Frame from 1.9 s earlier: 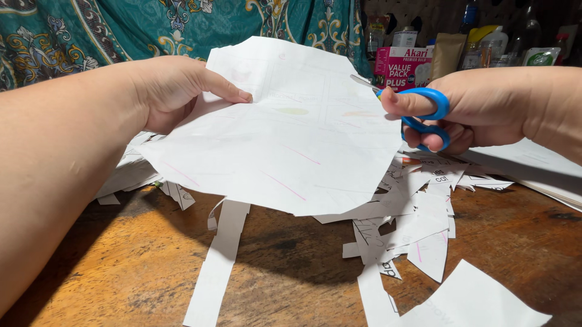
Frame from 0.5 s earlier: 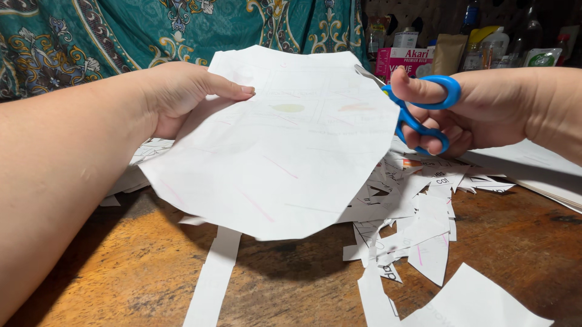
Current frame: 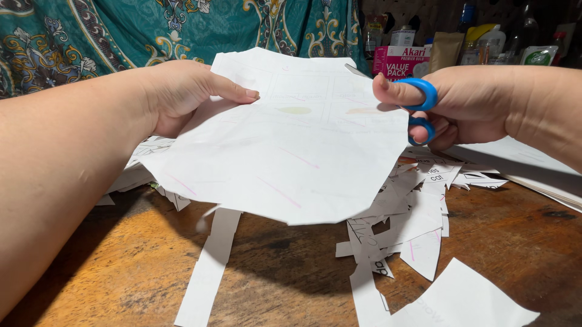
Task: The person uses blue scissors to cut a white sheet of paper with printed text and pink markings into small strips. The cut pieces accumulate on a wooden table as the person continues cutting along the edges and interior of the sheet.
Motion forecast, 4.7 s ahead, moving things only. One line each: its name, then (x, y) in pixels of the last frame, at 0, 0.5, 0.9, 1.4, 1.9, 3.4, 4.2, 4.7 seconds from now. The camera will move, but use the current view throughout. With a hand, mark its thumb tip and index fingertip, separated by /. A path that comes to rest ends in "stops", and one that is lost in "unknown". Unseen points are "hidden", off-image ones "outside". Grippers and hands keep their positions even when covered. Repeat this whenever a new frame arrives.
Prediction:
blue scissors: (406, 100) (404, 101) (400, 99) (396, 86) (411, 65) (411, 54) (401, 76) (403, 100)
white paper sheet with pink markings: (282, 136) (287, 130) (284, 138) (276, 132) (315, 113) (312, 132) (271, 137) (261, 130)
left hand: (255, 94)/(252, 100) (259, 99)/(261, 98) (259, 103)/(257, 103) (248, 97)/(248, 101) (261, 94)/(267, 95) (240, 98)/(240, 99) (237, 93)/(223, 82) (226, 91)/(224, 95)
right hand: (381, 83)/(393, 115) (378, 87)/(414, 121) (373, 87)/(406, 118) (372, 101)/(382, 111) (378, 92)/(379, 96) (389, 88)/(382, 91) (388, 63)/(405, 99) (403, 78)/(420, 138)

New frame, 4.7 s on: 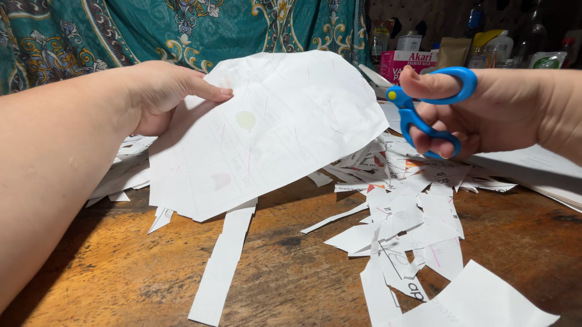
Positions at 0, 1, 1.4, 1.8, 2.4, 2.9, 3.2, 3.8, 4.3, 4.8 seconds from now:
blue scissors: (407, 103) (403, 102) (404, 98) (407, 103) (410, 106) (425, 98) (419, 105) (421, 106) (422, 109) (415, 115)
white paper sheet with pink markings: (266, 132) (269, 132) (269, 129) (271, 138) (266, 152) (266, 145) (265, 148) (261, 159) (256, 159) (251, 162)
left hand: (231, 93)/(229, 98) (237, 96)/(235, 92) (237, 97)/(217, 77) (239, 99)/(227, 81) (244, 105)/(229, 82) (240, 101)/(230, 80) (242, 98)/(231, 83) (244, 110)/(248, 106) (247, 107)/(247, 102) (245, 115)/(246, 111)
right hand: (407, 81)/(424, 140) (384, 72)/(404, 111) (383, 68)/(407, 134) (384, 73)/(391, 113) (387, 84)/(419, 127) (412, 93)/(434, 137) (407, 112)/(436, 137) (412, 130)/(445, 139) (416, 138)/(448, 137) (412, 148)/(442, 141)

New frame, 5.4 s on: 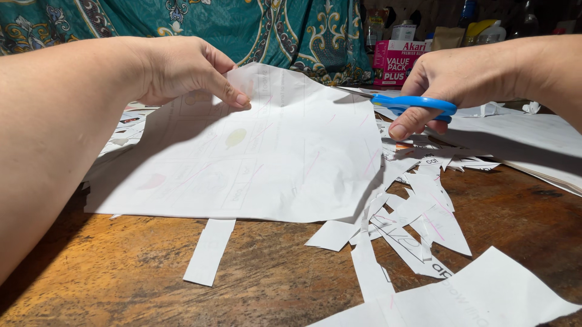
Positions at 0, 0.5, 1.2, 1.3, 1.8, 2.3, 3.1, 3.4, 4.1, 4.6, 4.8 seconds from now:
blue scissors: (400, 102) (396, 99) (390, 98) (390, 98) (389, 97) (387, 97) (380, 97) (382, 97) (376, 96) stops
white paper sheet with pink markings: (248, 149) (253, 149) (257, 153) (257, 152) (256, 151) (257, 152) (264, 154) (261, 154) (273, 158) (279, 162) (278, 161)
left hand: (244, 105)/(244, 101) (248, 104)/(251, 98) (259, 107)/(258, 103) (258, 108)/(258, 103) (259, 95)/(250, 100) (260, 97)/(257, 98) (272, 93)/(267, 96) (274, 92)/(265, 93) (285, 89)/(278, 93) (290, 93)/(282, 94) (292, 91)/(285, 94)
right hand: (395, 139)/(416, 130) (390, 137)/(412, 126) (387, 134)/(402, 126) (387, 134)/(402, 125) (386, 134)/(402, 125) (384, 134)/(400, 125) (378, 137)/(396, 124) (381, 136)/(396, 124) (371, 135)/(389, 124) (371, 137)/(395, 121) (373, 138)/(396, 122)

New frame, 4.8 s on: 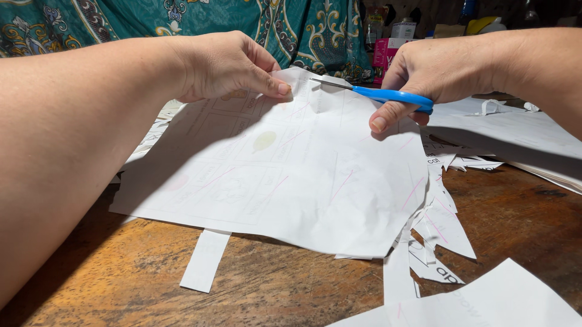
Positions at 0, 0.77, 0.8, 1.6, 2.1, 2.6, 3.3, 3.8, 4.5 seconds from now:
white paper sheet with pink markings: (279, 162) (277, 135) (279, 135) (281, 139) (287, 148) (279, 157) (278, 163) (287, 143) (293, 147)
left hand: (292, 91)/(285, 95) (241, 72)/(241, 76) (242, 71)/(241, 74) (246, 69)/(246, 70) (255, 73)/(255, 74) (260, 77)/(260, 77) (272, 82)/(270, 78) (252, 84)/(250, 83) (259, 89)/(256, 86)
right hand: (374, 137)/(397, 121) (379, 121)/(397, 119) (380, 120)/(397, 118) (363, 120)/(394, 124) (358, 122)/(387, 125) (366, 128)/(387, 121) (366, 133)/(391, 122) (370, 119)/(394, 117) (357, 119)/(380, 118)

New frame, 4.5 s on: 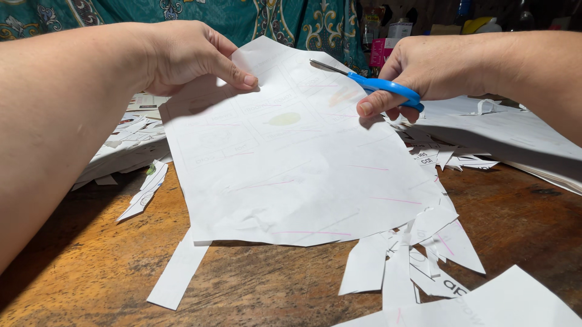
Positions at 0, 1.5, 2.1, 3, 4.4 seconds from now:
blue scissors: (369, 84) (387, 81) (390, 84) (390, 87) (392, 90)
white paper sheet with pink markings: (289, 147) (282, 106) (282, 99) (277, 113) (256, 126)
right hand: (353, 118)/(376, 118) (368, 50)/(389, 98) (369, 53)/(384, 97) (370, 65)/(383, 96) (377, 84)/(414, 116)

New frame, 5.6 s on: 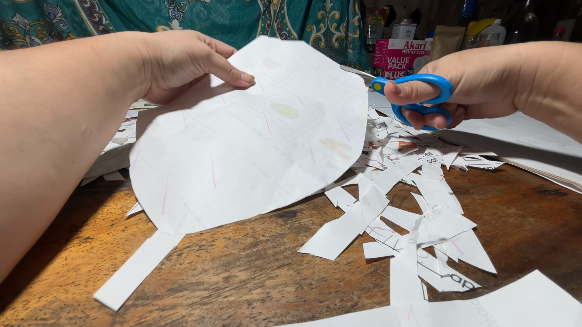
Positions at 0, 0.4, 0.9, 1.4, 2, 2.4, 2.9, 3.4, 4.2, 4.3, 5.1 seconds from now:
blue scissors: (397, 94) (395, 91) (395, 90) (392, 94) (379, 105) (378, 102) (380, 105) (381, 98) (391, 93) (391, 93) (390, 98)
white paper sheet with pink markings: (253, 133) (254, 133) (254, 134) (255, 142) (240, 159) (245, 173) (240, 173) (254, 160) (263, 158) (265, 159) (253, 160)
left hand: (248, 83)/(251, 80) (252, 81)/(256, 81) (252, 84)/(254, 84) (255, 87)/(256, 87) (257, 85)/(251, 87) (260, 87)/(251, 89) (263, 76)/(258, 79) (269, 60)/(266, 62) (279, 69)/(275, 71) (280, 71)/(277, 74) (279, 66)/(269, 77)
right hand: (390, 92)/(418, 119) (389, 85)/(413, 116) (388, 86)/(414, 116) (383, 88)/(410, 121) (366, 103)/(393, 133) (369, 100)/(398, 129) (373, 105)/(400, 133) (369, 96)/(399, 126) (377, 101)/(404, 127) (380, 101)/(406, 127) (381, 111)/(419, 131)

